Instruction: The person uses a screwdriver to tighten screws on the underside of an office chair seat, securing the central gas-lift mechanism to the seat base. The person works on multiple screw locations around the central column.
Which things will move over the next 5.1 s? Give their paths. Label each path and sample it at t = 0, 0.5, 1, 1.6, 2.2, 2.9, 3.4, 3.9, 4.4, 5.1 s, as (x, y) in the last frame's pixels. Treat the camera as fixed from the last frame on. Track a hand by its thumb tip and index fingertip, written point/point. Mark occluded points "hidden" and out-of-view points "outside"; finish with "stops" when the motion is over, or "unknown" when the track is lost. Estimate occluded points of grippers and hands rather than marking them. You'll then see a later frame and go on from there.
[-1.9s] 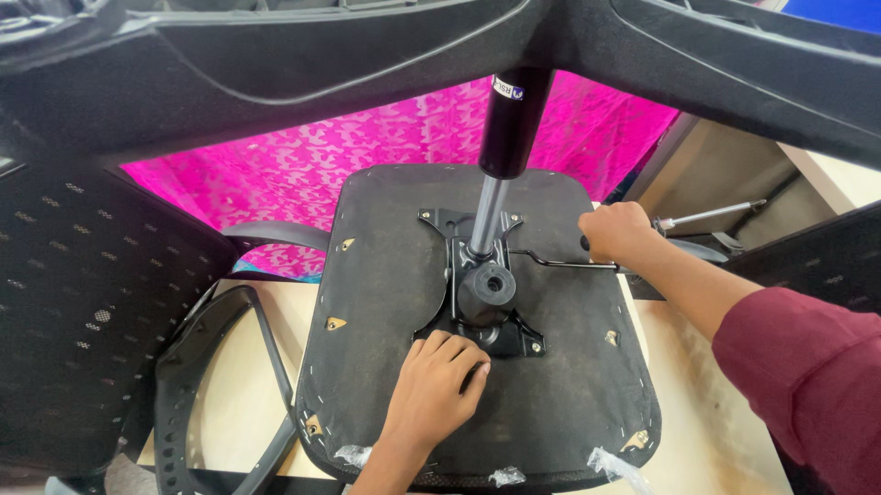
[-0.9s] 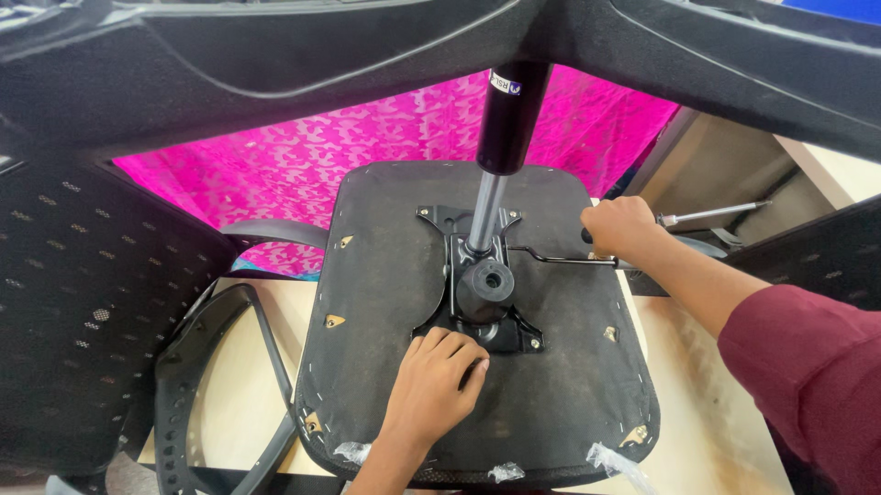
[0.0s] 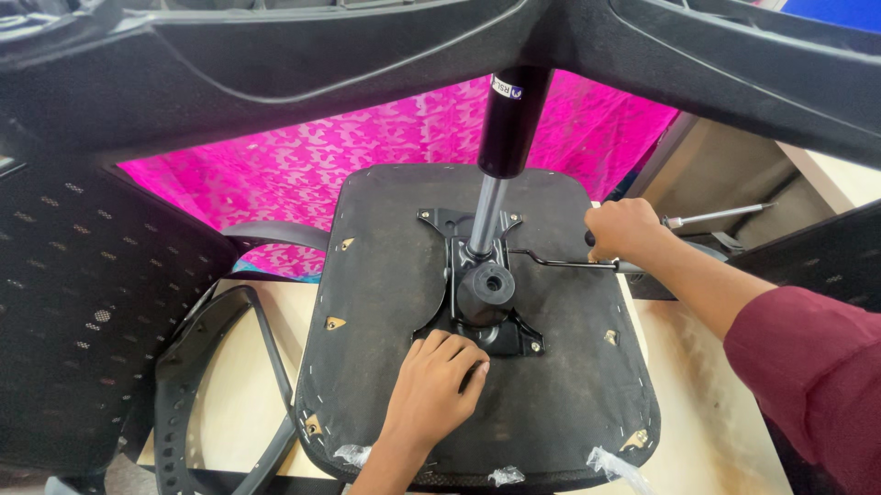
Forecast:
black-handled screwdriver: (670, 223) (667, 226) (669, 224) (642, 215) (651, 187) (641, 196) (636, 199) stops
right hand: (595, 262)/(602, 231) (592, 263)/(600, 234) (593, 262)/(602, 233) (600, 182)/(595, 149) (660, 148)/(685, 124) (647, 159)/(673, 137) (658, 151)/(669, 122) (653, 151)/(661, 135) (663, 149)/(667, 123) (654, 147)/(667, 129)

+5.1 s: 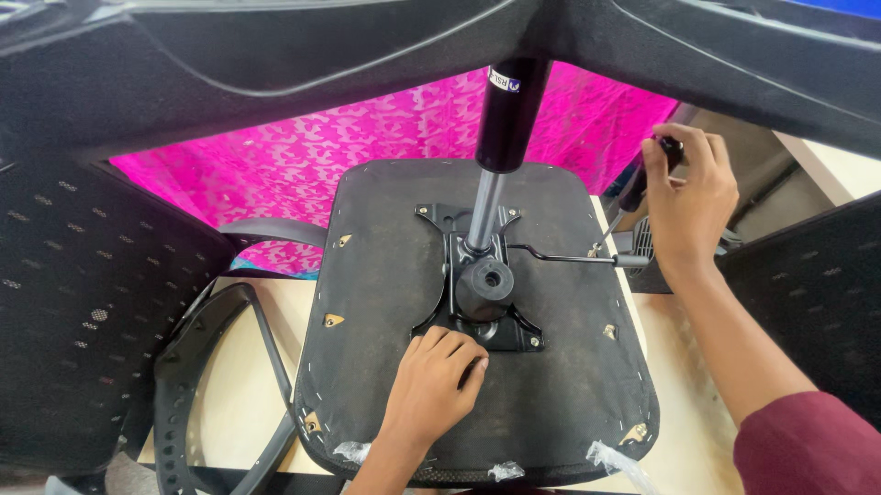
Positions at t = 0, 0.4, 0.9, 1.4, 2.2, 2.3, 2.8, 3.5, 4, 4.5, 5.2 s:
right hand: (651, 141)/(664, 122) (655, 145)/(663, 130) (657, 147)/(662, 119) (645, 147)/(658, 123) (644, 146)/(653, 123) (639, 147)/(653, 129) (650, 144)/(656, 117) (639, 145)/(646, 119) (636, 144)/(647, 117) (636, 147)/(652, 126) (636, 144)/(646, 126)

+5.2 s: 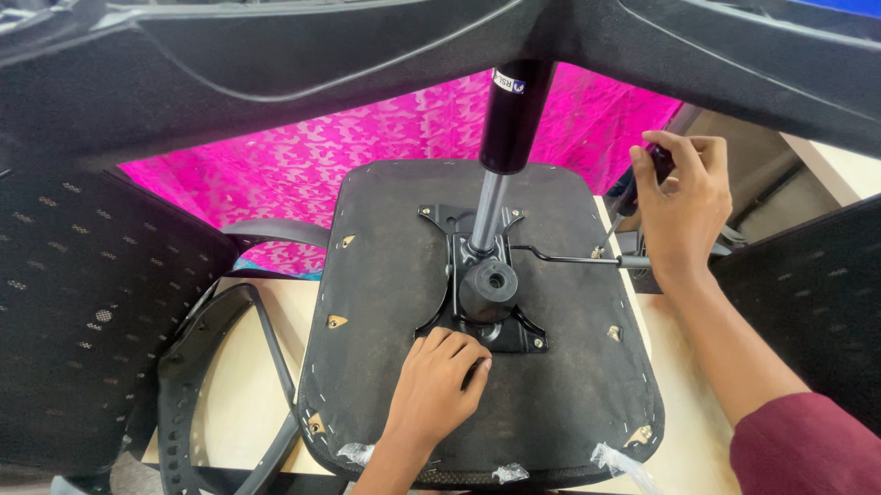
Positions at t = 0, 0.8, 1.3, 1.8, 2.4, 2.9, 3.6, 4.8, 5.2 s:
right hand: (640, 144)/(651, 126) (654, 143)/(657, 110) (638, 150)/(654, 129) (649, 144)/(655, 108) (653, 146)/(655, 115) (642, 151)/(654, 137) (637, 150)/(656, 130) (659, 153)/(681, 117) (646, 154)/(660, 121)

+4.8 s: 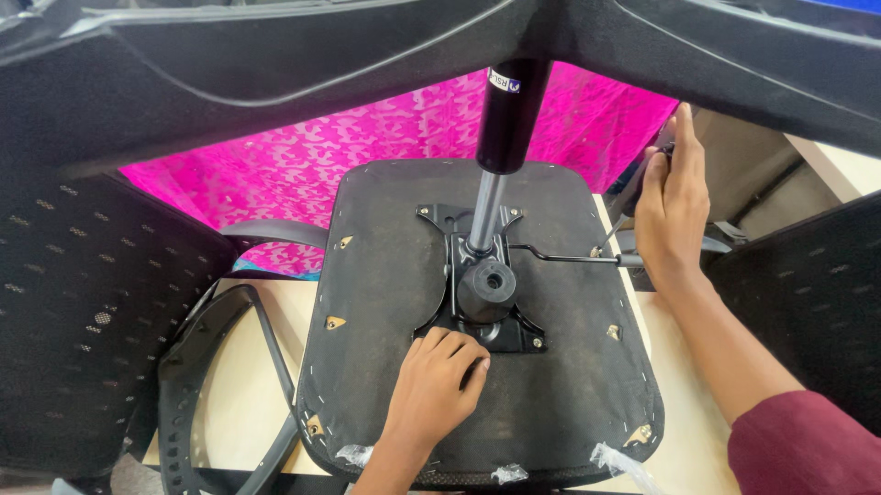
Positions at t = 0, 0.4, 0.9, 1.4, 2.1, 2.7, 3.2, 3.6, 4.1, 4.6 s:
right hand: (655, 151)/(677, 114) (643, 152)/(656, 118) (639, 149)/(653, 129) (648, 148)/(658, 115) (641, 148)/(646, 118) (644, 146)/(649, 111) (630, 150)/(640, 129) (629, 150)/(640, 132) (641, 145)/(645, 116) (630, 149)/(638, 133)

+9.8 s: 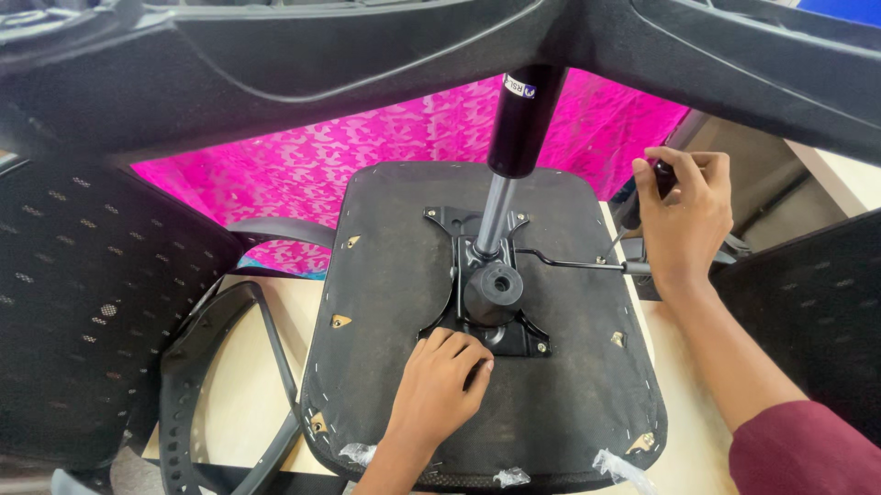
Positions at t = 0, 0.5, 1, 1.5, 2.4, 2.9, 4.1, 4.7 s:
right hand: (647, 166)/(656, 154) (658, 156)/(658, 128) (642, 157)/(645, 141) (642, 161)/(648, 144) (646, 165)/(647, 143) (637, 160)/(641, 148) (650, 173)/(664, 149) (650, 171)/(675, 161)

